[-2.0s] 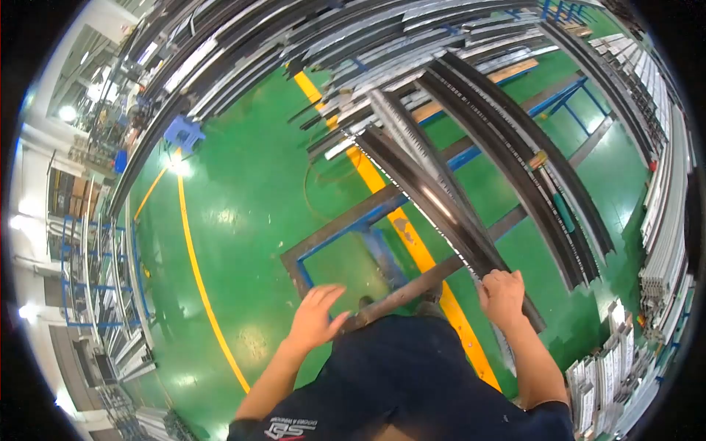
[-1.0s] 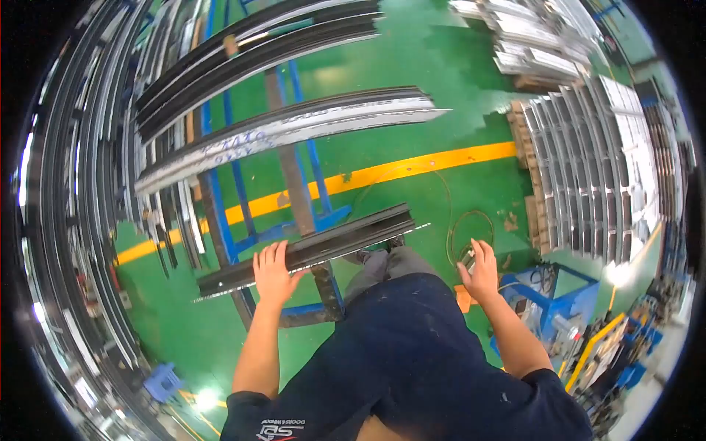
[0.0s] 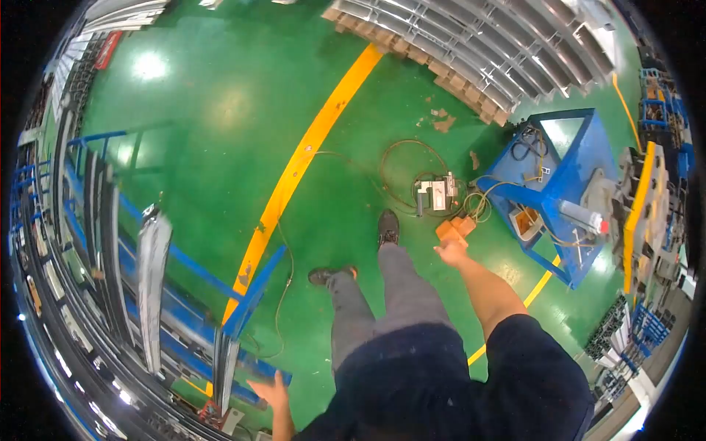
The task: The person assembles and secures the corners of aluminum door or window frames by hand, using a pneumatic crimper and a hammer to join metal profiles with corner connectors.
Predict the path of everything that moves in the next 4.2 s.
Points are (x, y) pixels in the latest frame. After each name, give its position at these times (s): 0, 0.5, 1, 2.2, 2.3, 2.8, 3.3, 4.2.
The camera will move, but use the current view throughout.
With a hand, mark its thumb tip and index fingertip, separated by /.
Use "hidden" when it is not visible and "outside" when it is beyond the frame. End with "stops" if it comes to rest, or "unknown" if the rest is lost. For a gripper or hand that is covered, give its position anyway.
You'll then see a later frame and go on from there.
silver pneumatic crimper: (437, 195) (438, 197) (445, 197) (244, 402) (242, 403) (217, 407) (273, 293) (265, 308)
left hand: (272, 371)/(246, 374) (247, 366)/(257, 372) (249, 362)/(246, 366) (162, 394)/(143, 364) (161, 408)/(152, 385) (156, 419)/(153, 406) (238, 380)/(199, 366) (234, 377)/(214, 372)
right hand: (432, 250)/(441, 248) (414, 203)/(423, 206) (448, 183)/(442, 198) outside outside outside (269, 370)/(284, 369) (248, 360)/(236, 348)

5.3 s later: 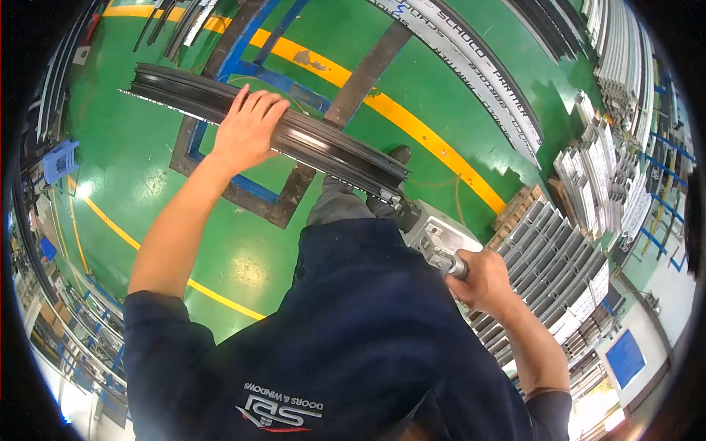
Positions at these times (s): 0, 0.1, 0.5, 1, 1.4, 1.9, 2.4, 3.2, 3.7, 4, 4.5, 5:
short dark aluminum profile: (270, 123) (269, 123) (271, 121) (274, 117) (278, 117) (281, 117) (274, 114) (285, 133) (267, 113) (188, 132) (267, 224) (309, 256)
silver pneumatic crimper: (437, 236) (438, 234) (439, 232) (439, 223) (438, 217) (435, 217) (438, 216) (398, 208) (430, 221) (405, 238) (468, 253) (451, 241)
left hand: (274, 146)/(285, 101) (275, 146)/(285, 101) (276, 147)/(288, 101) (277, 147)/(290, 100) (278, 150)/(290, 103) (273, 144)/(290, 97) (271, 136)/(281, 91) (257, 142)/(258, 114) (266, 114)/(258, 77) (286, 189)/(306, 181) (312, 186)/(343, 178) (325, 211)/(341, 193)
right hand: (447, 279)/(461, 270) (448, 277)/(462, 269) (451, 272)/(462, 262) (456, 259)/(466, 250) (460, 255)/(467, 244) (452, 260)/(462, 246) (442, 266)/(455, 250) (400, 256)/(401, 254) (426, 273)/(443, 253) (424, 277)/(441, 245) (507, 247)/(503, 234) (479, 238)/(475, 222)

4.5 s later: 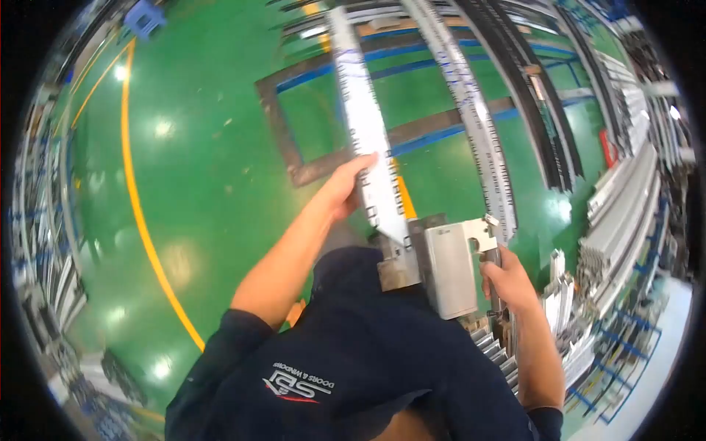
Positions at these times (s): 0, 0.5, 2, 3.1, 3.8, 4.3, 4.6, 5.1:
short dark aluminum profile: (362, 116) (367, 135) (336, 138) (336, 134) (345, 118) (376, 106) (369, 109) (363, 105)
silver pneumatic crimper: (443, 265) (424, 267) (406, 262) (403, 268) (417, 261) (435, 246) (438, 225) (436, 223)
left hand: (367, 147)/(384, 161) (371, 160)/(378, 168) (341, 169)/(341, 176) (337, 127)/(348, 141) (339, 126)/(364, 139) (364, 180)/(378, 149) (351, 117)/(382, 95) (345, 113)/(377, 94)
right hand: (479, 264)/(476, 258) (450, 271)/(449, 261) (430, 268)/(425, 251) (428, 274)/(424, 256) (451, 265)/(451, 250) (446, 282)/(459, 270) (445, 265)/(458, 250) (442, 253)/(447, 255)

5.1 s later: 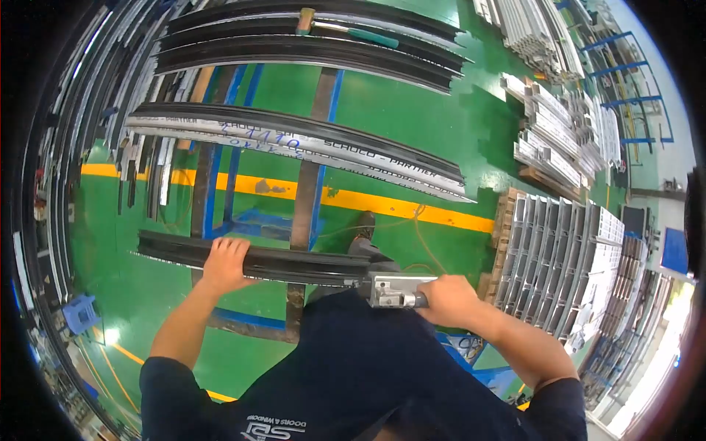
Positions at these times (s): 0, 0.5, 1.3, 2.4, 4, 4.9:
short dark aluminum profile: (254, 262) (248, 264) (250, 263) (238, 268) stops
silver pneumatic crimper: (395, 289) (398, 293) (398, 288) (370, 281) (367, 285) (363, 284)
green-handled hammer: (345, 30) hidden hidden hidden hidden (400, 292)
left hand: (255, 281)/(248, 244) (252, 282)/(248, 244) (251, 280)/(247, 242) (239, 275)/(217, 263) (241, 282)/(236, 257) (246, 280)/(235, 256)
right hand: (420, 308)/(427, 298) (423, 319)/(428, 309) (417, 312)/(424, 304) (397, 313)/(398, 312) (342, 21)/(353, 26) (403, 270)/(399, 281)

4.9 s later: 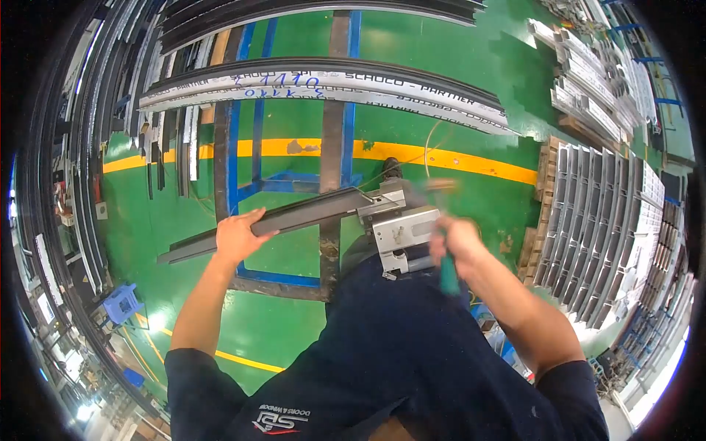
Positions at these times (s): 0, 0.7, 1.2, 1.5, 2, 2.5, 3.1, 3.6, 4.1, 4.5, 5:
silver pneumatic crimper: (404, 232) (396, 231) (398, 228) (398, 227) (391, 227) (392, 227) (387, 227) (384, 226) (385, 229) (386, 229) (393, 223)
green-handled hammer: (445, 234) (443, 228) (464, 208) (455, 207) (415, 235) (458, 201) (435, 213) (423, 215) (425, 206) (441, 206) (416, 220)
left hand: (275, 234)/(262, 211) (264, 235)/(262, 210) (263, 234)/(258, 211) (264, 232)/(258, 209) (263, 232)/(257, 210) (262, 234)/(255, 211) (260, 236)/(255, 211) (256, 237)/(254, 211) (255, 240)/(255, 212) (256, 240)/(256, 213) (264, 235)/(262, 211)
right hand: (447, 211)/(443, 223) (434, 219)/(429, 236) (465, 192)/(456, 201) (463, 190)/(456, 201) (425, 215)/(425, 231) (456, 184)/(448, 196) (435, 198)/(429, 214) (427, 198)/(419, 212) (428, 195)/(423, 212) (444, 194)/(438, 210) (429, 203)/(425, 219)

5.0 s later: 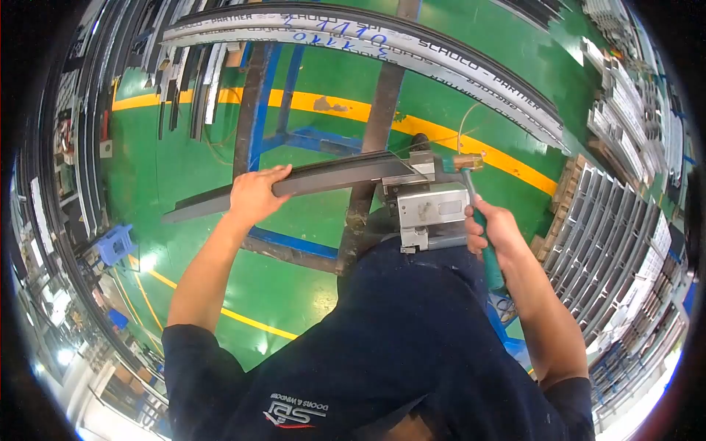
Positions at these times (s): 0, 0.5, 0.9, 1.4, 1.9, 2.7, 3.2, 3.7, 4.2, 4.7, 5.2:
green-handled hammer: (479, 218) (496, 207) (471, 217) (500, 188) outside outside stops
left hand: (287, 195)/(290, 168) (285, 196)/(290, 166) (283, 197)/(288, 168) (281, 199)/(285, 170) (283, 201)/(287, 173) (290, 193)/(287, 168) (298, 195)/(287, 172) (321, 186)/(302, 153) (324, 201)/(309, 159) stops
right hand: (476, 197)/(469, 213) (501, 188)/(490, 198) (463, 198)/(459, 217) (499, 210)/(506, 219) outside (424, 258)/(429, 234) (428, 253)/(436, 236) (464, 236)/(479, 216) (463, 232)/(483, 214) (456, 228)/(475, 212) (457, 217)/(484, 222)

